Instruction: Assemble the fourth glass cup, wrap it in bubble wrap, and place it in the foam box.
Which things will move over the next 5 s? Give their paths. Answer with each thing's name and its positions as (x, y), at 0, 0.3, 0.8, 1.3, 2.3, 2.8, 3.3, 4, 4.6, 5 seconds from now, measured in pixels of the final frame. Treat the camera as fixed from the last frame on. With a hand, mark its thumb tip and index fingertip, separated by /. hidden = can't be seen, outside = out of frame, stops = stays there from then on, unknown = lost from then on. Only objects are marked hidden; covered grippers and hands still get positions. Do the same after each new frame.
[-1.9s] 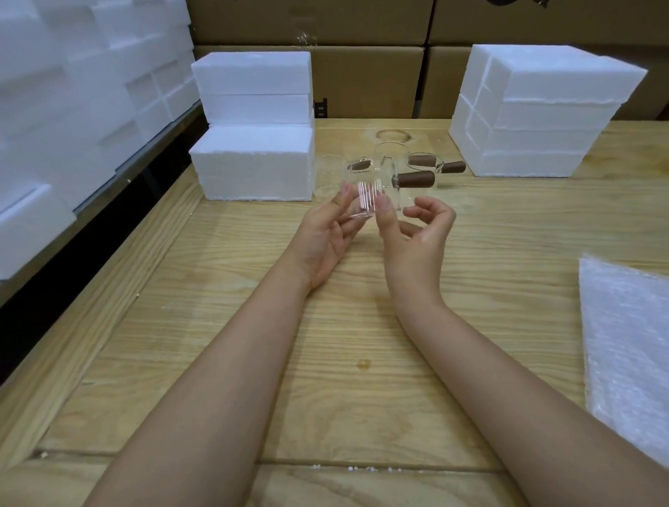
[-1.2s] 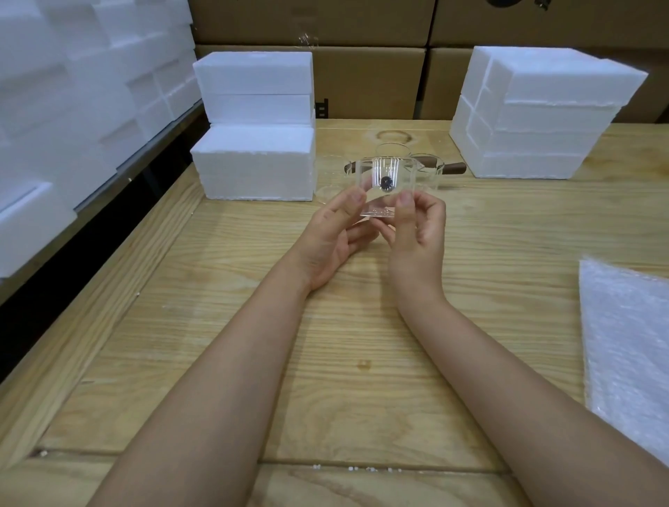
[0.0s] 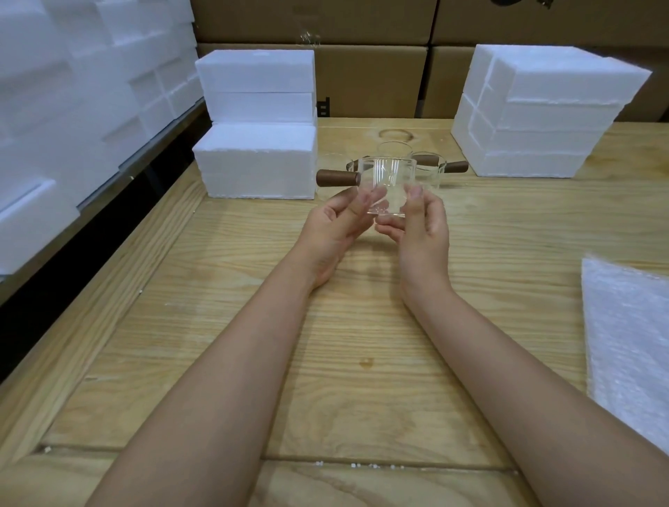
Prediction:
glass cup with wooden handle: (386, 186) (391, 193) (393, 188) (389, 191) (368, 199) (391, 213) (380, 210) (366, 203) (353, 202) (350, 205)
left hand: (373, 200)/(380, 199) (395, 212)/(379, 201) (392, 208)/(376, 181) (385, 219)/(368, 181) (362, 185)/(368, 194) (390, 224)/(377, 190) (376, 197)/(384, 206) (377, 191)/(376, 192) (345, 186)/(361, 184) (333, 183)/(365, 189)
right hand: (412, 186)/(401, 187) (379, 193)/(415, 184) (415, 187)/(394, 190) (399, 185)/(409, 184) (451, 181)/(424, 174) (452, 183)/(432, 196) (424, 181)/(424, 193) (392, 193)/(402, 188) (403, 180)/(371, 179) (369, 195)/(360, 169)

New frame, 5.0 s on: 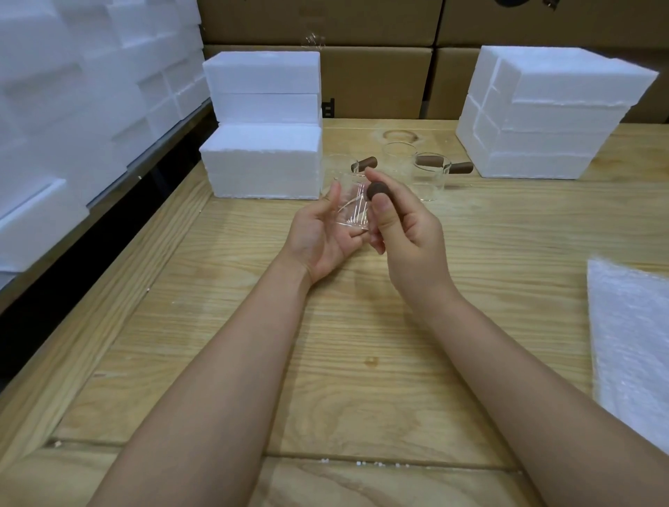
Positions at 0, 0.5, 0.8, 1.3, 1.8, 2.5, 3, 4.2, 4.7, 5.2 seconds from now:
glass cup with wooden handle: (355, 205) (375, 202) (386, 205) (389, 210) (390, 214) (392, 211) (388, 212) (375, 243) (376, 245) (385, 257)
bubble wrap bag: (633, 349) (633, 349) (633, 349) (633, 349) (633, 349) (633, 349) (633, 349) (633, 349) (633, 349) (510, 255)
left hand: (338, 183)/(370, 190) (380, 219)/(368, 174) (392, 235)/(374, 179) (399, 246)/(382, 189) (397, 251)/(382, 194) (400, 246)/(378, 194) (397, 242)/(373, 188) (390, 261)/(360, 224) (389, 266)/(367, 226) (391, 287)/(381, 239)
right hand: (375, 195)/(366, 169) (435, 183)/(414, 190) (444, 195)/(423, 207) (444, 218)/(426, 215) (439, 216)/(428, 216) (446, 189)/(436, 209) (435, 190)/(425, 206) (420, 216)/(413, 238) unknown

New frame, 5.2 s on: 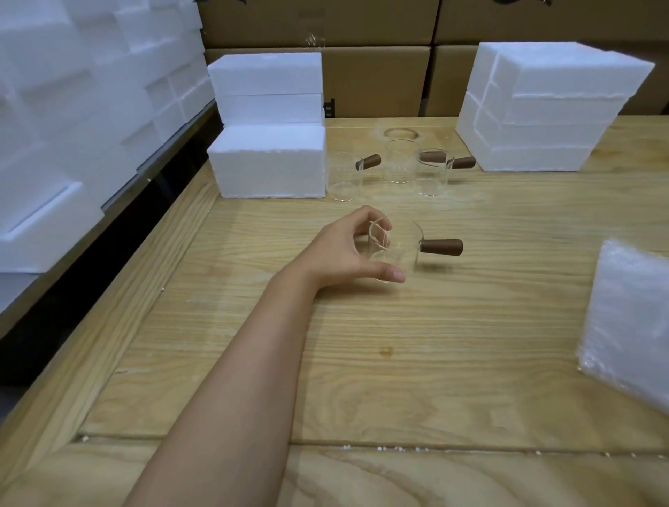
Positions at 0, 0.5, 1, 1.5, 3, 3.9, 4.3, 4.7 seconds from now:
glass cup with wooden handle: (395, 250) (395, 253) (395, 253) (395, 253) (395, 253) (400, 245) (407, 197) (414, 194)
bubble wrap bag: (522, 247) (415, 171) (391, 202) (405, 195) (401, 173) (389, 188) (399, 193) (417, 193)
left hand: (402, 279)/(389, 233) (360, 178)/(377, 203) (366, 180)/(362, 155) (368, 203)/(363, 156) (365, 176)/(358, 174) (359, 178)/(362, 206) (368, 173)/(383, 174) (392, 168)/(409, 167)

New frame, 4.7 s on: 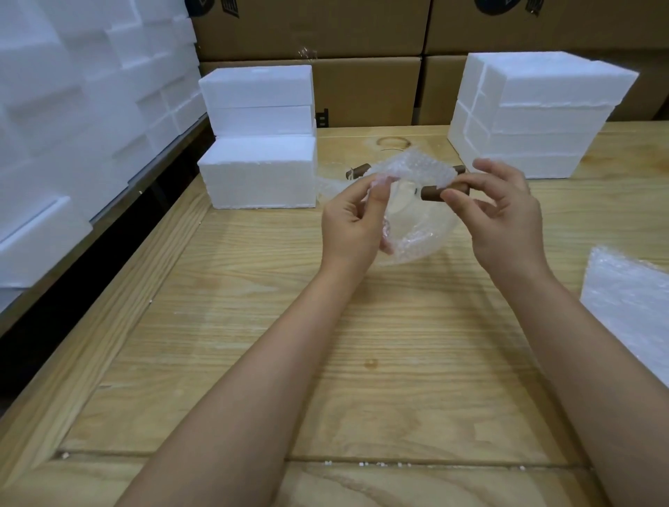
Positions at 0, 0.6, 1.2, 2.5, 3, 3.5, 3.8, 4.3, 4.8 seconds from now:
glass cup with wooden handle: (397, 206) (430, 191) (400, 199) (393, 208) (394, 222) (398, 241) (395, 243) (402, 246) (391, 239)
bubble wrap bag: (402, 204) (419, 189) (410, 192) (393, 191) (415, 183) (406, 202) (395, 217) (410, 228) (394, 237)
left hand: (377, 180)/(394, 178) (355, 181)/(317, 175) (404, 213)/(390, 192) (373, 188)/(377, 182) (375, 197)/(374, 203) (392, 228)/(392, 214) (384, 222)/(393, 209) (412, 234)/(413, 208) (391, 230)/(391, 221)
right hand: (442, 190)/(448, 182) (480, 187)/(457, 191) (416, 218)/(415, 211) (424, 188)/(424, 189) (443, 174)/(445, 178) (423, 187)/(429, 184) (390, 221)/(406, 190) (403, 228)/(391, 213) (387, 226)/(397, 209)

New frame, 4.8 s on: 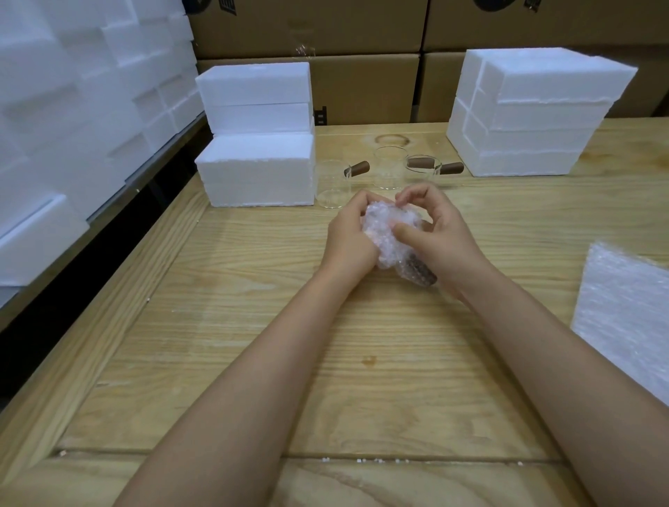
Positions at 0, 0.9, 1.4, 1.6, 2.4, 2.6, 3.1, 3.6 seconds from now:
glass cup with wooden handle: (389, 236) (393, 227) (389, 226) (416, 220) (390, 210) (353, 211) (268, 222) (268, 221)
bubble wrap bag: (392, 234) (393, 223) (389, 220) (416, 218) (390, 209) (353, 210) (267, 220) (267, 220)
left hand: (389, 227)/(389, 218) (382, 229)/(390, 192) (381, 227)/(383, 196) (407, 258)/(393, 175) (375, 220)/(364, 201) (342, 230)/(338, 191) (259, 235)/(260, 210) (277, 215)/(248, 163)
right hand: (385, 223)/(394, 205) (399, 223)/(403, 207) (391, 229)/(400, 195) (420, 231)/(420, 204) (422, 203)/(429, 192) (390, 212)/(398, 200) (307, 219)/(304, 211) (377, 201)/(366, 194)

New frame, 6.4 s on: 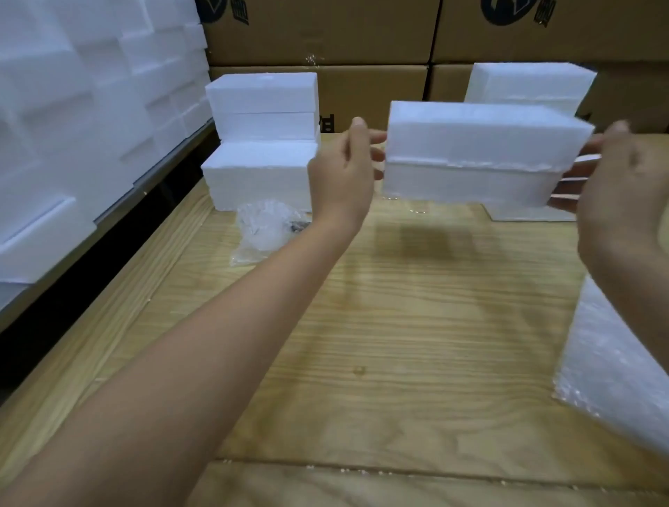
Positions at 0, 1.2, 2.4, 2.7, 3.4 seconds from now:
glass cup with wooden handle: (268, 228) (268, 228) (277, 217) (355, 203) (389, 211)
bubble wrap bag: (266, 230) (266, 230) (278, 217) (357, 204) (389, 215)
white foam box tray: (483, 136) (426, 257) (409, 293) stops
white foam box lid: (473, 184) (411, 241) stops
left hand: (352, 120)/(388, 141) (337, 209)/(322, 241) (301, 232)/(267, 200) (383, 232)/(337, 178) (383, 256)/(362, 163)
right hand: (611, 123)/(556, 152) (508, 216)/(518, 267) (417, 214)/(425, 247) (414, 204)/(420, 180) (440, 214)/(444, 197)

